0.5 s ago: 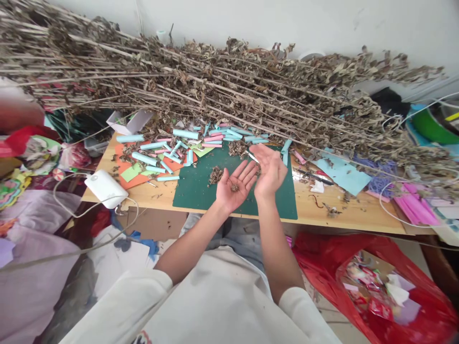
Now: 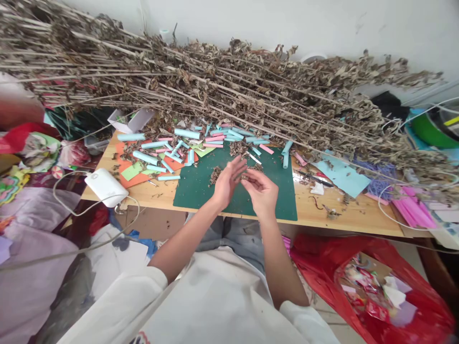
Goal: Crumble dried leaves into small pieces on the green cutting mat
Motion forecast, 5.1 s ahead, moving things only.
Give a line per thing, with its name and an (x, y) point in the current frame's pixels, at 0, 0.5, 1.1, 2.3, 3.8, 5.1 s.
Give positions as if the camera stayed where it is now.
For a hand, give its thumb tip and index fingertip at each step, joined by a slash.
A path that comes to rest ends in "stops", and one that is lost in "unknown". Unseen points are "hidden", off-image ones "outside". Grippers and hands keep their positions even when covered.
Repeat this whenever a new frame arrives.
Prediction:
small clump of dried leaves: (243, 176) (241, 180) (237, 179) (235, 179) (231, 179) hidden
left hand: (231, 163)/(244, 157) (241, 183)/(241, 177) (234, 178)/(233, 173) (235, 181)/(234, 178) (224, 174)/(231, 171) (212, 178)/(216, 171)
right hand: (242, 179)/(242, 171) (244, 184)/(241, 180) (240, 182)/(239, 175) (237, 183)/(234, 180) (241, 180)/(238, 177) (253, 174)/(252, 164)

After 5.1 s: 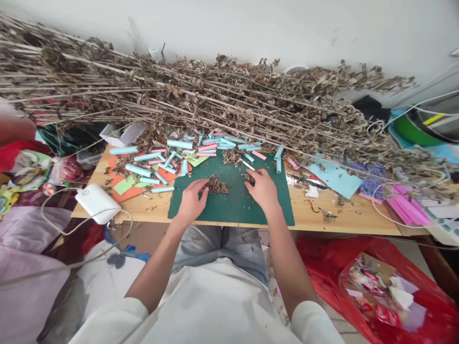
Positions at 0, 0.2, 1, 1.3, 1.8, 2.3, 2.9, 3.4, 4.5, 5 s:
clump of dried leaves: (248, 177) (256, 178) (240, 186) (229, 185) (213, 187) (214, 185) (230, 188) hidden hidden hidden
left hand: (207, 189)/(211, 181) (201, 185)/(205, 178) (237, 174)/(245, 174) (230, 170)/(228, 179) (216, 173)/(213, 179) (217, 174)/(215, 176) (232, 174)/(238, 171) unknown
right hand: (248, 182)/(247, 172) (256, 178)/(251, 172) (257, 183)/(252, 178) (261, 185)/(258, 181) (243, 195)/(243, 190) (248, 203)/(244, 201) (238, 186)/(233, 184) (232, 169)/(229, 159) (232, 177)/(232, 148) (230, 182)/(231, 152)

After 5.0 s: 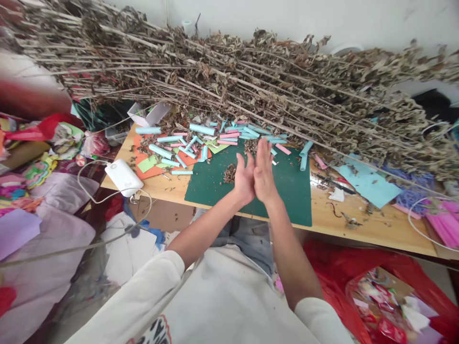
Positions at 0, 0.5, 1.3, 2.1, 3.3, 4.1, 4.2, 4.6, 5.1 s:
pile of crumbled dried leaves: (229, 174) (229, 174) (229, 174) (229, 174) (229, 174) (229, 174) (229, 174) (229, 174) (242, 173)
left hand: (242, 152)/(266, 146) (242, 156)/(266, 152) (237, 159)/(261, 154) (254, 181)/(252, 175) (252, 177)/(250, 174) (254, 180)/(255, 174) (255, 182)/(257, 171) (252, 177)/(253, 175) (236, 174)/(241, 175)
right hand: (254, 170)/(259, 139) (247, 167)/(255, 140) (256, 183)/(253, 173) (256, 182)/(253, 179) (255, 179)/(254, 174) (257, 178)/(255, 173) (258, 178)/(254, 173) (255, 179)/(252, 177) (248, 178)/(244, 171)

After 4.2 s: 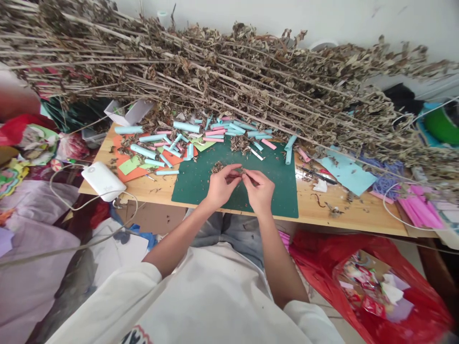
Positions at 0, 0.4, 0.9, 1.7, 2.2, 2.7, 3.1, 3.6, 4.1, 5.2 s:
pile of crumbled dried leaves: (217, 167) (217, 167) (226, 170) (227, 170) (232, 172) (236, 173) (237, 169) (234, 174) stops
left hand: (242, 178)/(243, 167) (239, 174)/(240, 171) (223, 172)/(229, 172) (221, 174)/(229, 163) (221, 170)/(231, 161) (231, 172)/(235, 170) (232, 170)/(238, 169) (225, 173)/(235, 165) (235, 172)/(239, 164) (235, 171)/(237, 169)
right hand: (245, 174)/(241, 170) (242, 175)/(239, 173) (235, 174)/(231, 168) (229, 176)/(231, 163) (240, 176)/(238, 161) (242, 173)/(238, 170) (239, 172)/(239, 164) (243, 175)/(243, 164) (245, 172)/(242, 166) (246, 173)/(243, 171)

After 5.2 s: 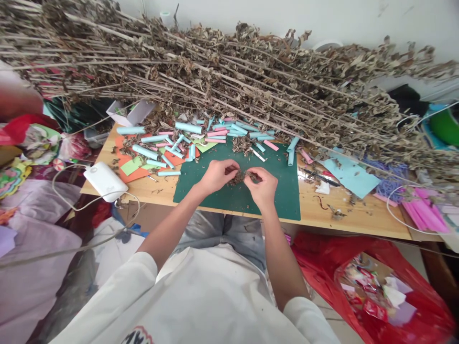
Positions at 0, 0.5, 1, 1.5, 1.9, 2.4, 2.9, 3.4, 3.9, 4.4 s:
pile of crumbled dried leaves: (240, 177) (234, 176) (235, 173) (242, 172) (240, 172) (240, 176) (234, 174) stops
left hand: (237, 173)/(239, 171) (228, 183)/(231, 169) (229, 177)/(234, 176) (239, 175)/(244, 170) (235, 174)/(240, 170) (234, 176)/(238, 174) (226, 175)/(236, 167) (223, 170)/(231, 165) (223, 169)/(232, 168) (218, 170)/(236, 166)
right hand: (248, 176)/(245, 173) (241, 183)/(241, 173) (246, 178)/(242, 174) (243, 174)/(243, 170) (244, 176)/(244, 171) (246, 178)/(243, 174) (243, 173)/(239, 170) (241, 165)/(237, 164) (236, 168)/(232, 167) (238, 166)/(236, 165)

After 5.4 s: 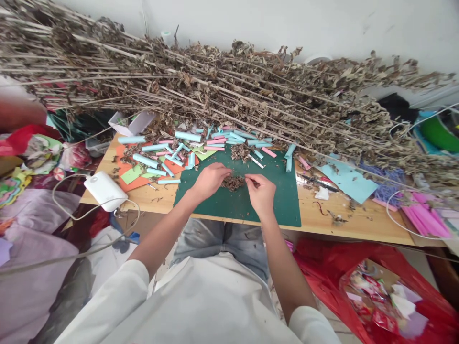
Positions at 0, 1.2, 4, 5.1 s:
left hand: (228, 174)/(232, 175) (225, 178)/(231, 171) (240, 168)/(244, 157) (224, 159)/(242, 148)
right hand: (248, 179)/(243, 178) (246, 179)/(241, 173) (233, 183)/(239, 152) (232, 171)/(243, 146)

